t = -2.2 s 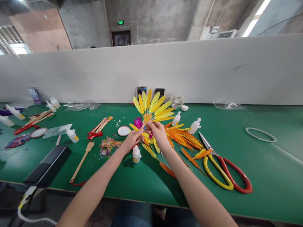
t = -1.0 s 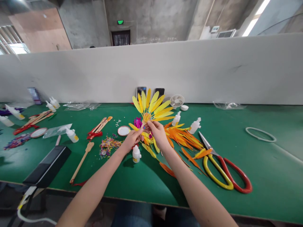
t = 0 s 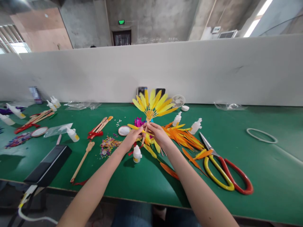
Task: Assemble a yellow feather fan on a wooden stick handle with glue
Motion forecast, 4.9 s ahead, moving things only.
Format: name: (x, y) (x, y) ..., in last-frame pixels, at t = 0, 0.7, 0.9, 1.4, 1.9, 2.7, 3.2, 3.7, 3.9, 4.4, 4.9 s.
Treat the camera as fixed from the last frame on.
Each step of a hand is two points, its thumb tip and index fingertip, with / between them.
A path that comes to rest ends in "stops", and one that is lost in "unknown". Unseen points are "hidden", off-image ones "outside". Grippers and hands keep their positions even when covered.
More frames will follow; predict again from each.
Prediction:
yellow feather fan with wooden handle: (151, 109) (149, 110) (149, 111) (142, 113) (138, 114) (146, 115) (153, 109) (150, 109) (149, 111) (141, 113) (140, 114)
yellow feather: (134, 127) (127, 122) (128, 120) (126, 121) (123, 122) (122, 122) (121, 121) (133, 123) (129, 121) (124, 122) (123, 122)
left hand: (144, 127)/(145, 136) (135, 121)/(133, 125) (134, 121)/(131, 124) (132, 120)/(129, 123) (129, 120)/(127, 123) (126, 119)/(124, 123) (125, 118)/(125, 122) (136, 119)/(134, 124) (136, 120)/(133, 123) (130, 119)/(128, 123) (129, 119)/(128, 124)
right hand: (146, 123)/(145, 126) (146, 124)/(146, 124) (146, 124)/(146, 124) (142, 128)/(142, 128) (140, 128)/(139, 129) (142, 130)/(145, 128) (154, 122)/(151, 122) (147, 125)/(147, 125) (147, 128)/(147, 125) (144, 129)/(143, 126) (142, 127)/(143, 127)

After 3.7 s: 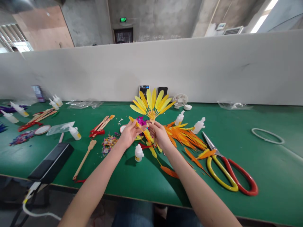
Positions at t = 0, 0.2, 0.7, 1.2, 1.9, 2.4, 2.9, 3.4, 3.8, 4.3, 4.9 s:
yellow feather fan with wooden handle: (152, 108) (151, 109) (143, 112) (141, 112) (145, 115) stops
yellow feather: (134, 122) (131, 119) (126, 120) (125, 120) (127, 122) stops
left hand: (138, 118)/(136, 123) (138, 119)/(134, 121) (132, 118)/(130, 122) (131, 118)/(129, 122) (134, 119)/(132, 123) (141, 122)/(137, 125) stops
right hand: (149, 124)/(149, 123) (149, 126)/(149, 124) (146, 128)/(145, 125) (144, 126)/(144, 126) (141, 125)/(145, 128) (141, 126)/(144, 126) (141, 126)/(143, 128) (141, 126)/(144, 127) (142, 126)/(143, 127) (142, 126)/(143, 127) (141, 128)/(143, 128)

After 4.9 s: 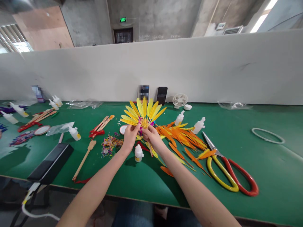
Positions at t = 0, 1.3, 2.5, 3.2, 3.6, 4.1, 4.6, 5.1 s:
left hand: (142, 123)/(139, 126) (142, 122)/(139, 126) (143, 123)/(139, 127) (137, 120)/(134, 124) (137, 120)/(135, 124) (141, 122)/(139, 126) (142, 122)/(138, 126) (146, 126)/(144, 127)

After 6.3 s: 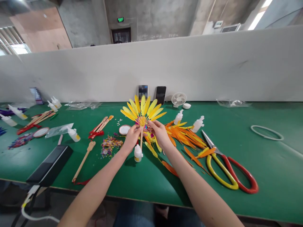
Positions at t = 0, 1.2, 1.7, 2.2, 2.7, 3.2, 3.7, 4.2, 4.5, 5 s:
yellow feather fan with wooden handle: (143, 113) (143, 113) (143, 113) (143, 113) (143, 113) (133, 111) (131, 109) (130, 110) (135, 111) (139, 111)
yellow feather: (158, 116) (158, 116) (159, 116) (159, 116) (159, 116) (147, 137) (149, 127) (150, 122) (156, 118) (157, 118)
left hand: (144, 126)/(143, 128) (145, 126)/(143, 128) (145, 127)/(144, 128) (145, 127)/(144, 129) (145, 126)/(143, 128) (138, 123)/(137, 125) (136, 122)/(131, 122) (137, 122)/(138, 125) (143, 124)/(141, 126) (144, 124)/(140, 127)
right hand: (148, 121)/(149, 125) (149, 120)/(150, 126) (148, 121)/(151, 126) (148, 121)/(152, 127) (148, 120)/(151, 126) (143, 124)/(145, 125) (134, 135)/(137, 135) (139, 128)/(140, 128) (150, 118)/(151, 122) (150, 118)/(152, 123)

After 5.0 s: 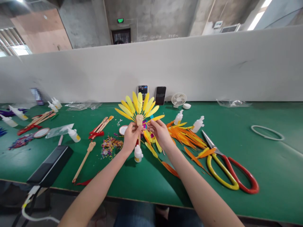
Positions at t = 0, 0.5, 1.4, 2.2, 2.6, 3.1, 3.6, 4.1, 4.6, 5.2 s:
yellow feather fan with wooden handle: (139, 111) (132, 109) (133, 108) (132, 111) (142, 114) (149, 114) (147, 114) (136, 110) (143, 113) (141, 114)
yellow feather: (157, 119) (166, 119) (167, 118) (163, 120) (154, 116) (158, 119) (160, 116) (152, 115) hidden hidden
left hand: (144, 125)/(140, 127) (133, 119)/(133, 126) (136, 119)/(140, 126) (133, 122)/(135, 125) (138, 129)/(139, 126) (148, 131)/(144, 133) (145, 127)/(143, 130) (135, 121)/(137, 124) (142, 125)/(143, 126) (135, 119)/(132, 126)
right hand: (150, 119)/(152, 124) (159, 119)/(159, 121) (159, 118)/(156, 118) (154, 119)/(155, 119) (151, 119)/(154, 126) (148, 122)/(152, 128) (148, 122)/(148, 119) (140, 127)/(140, 126) (141, 126)/(142, 124) (141, 127)/(143, 127)

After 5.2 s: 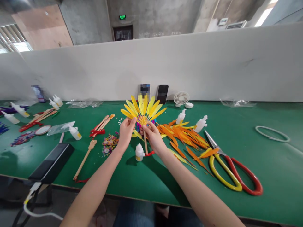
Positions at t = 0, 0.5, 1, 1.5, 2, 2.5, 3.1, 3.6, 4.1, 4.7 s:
left hand: (136, 117)/(134, 125) (136, 119)/(134, 126) (136, 118)/(135, 124) (137, 118)/(136, 125) (139, 119)/(136, 124) (139, 120)/(136, 126) (140, 121)/(137, 127) (140, 121)/(137, 127) (140, 121)/(137, 126) (142, 123)/(139, 127)

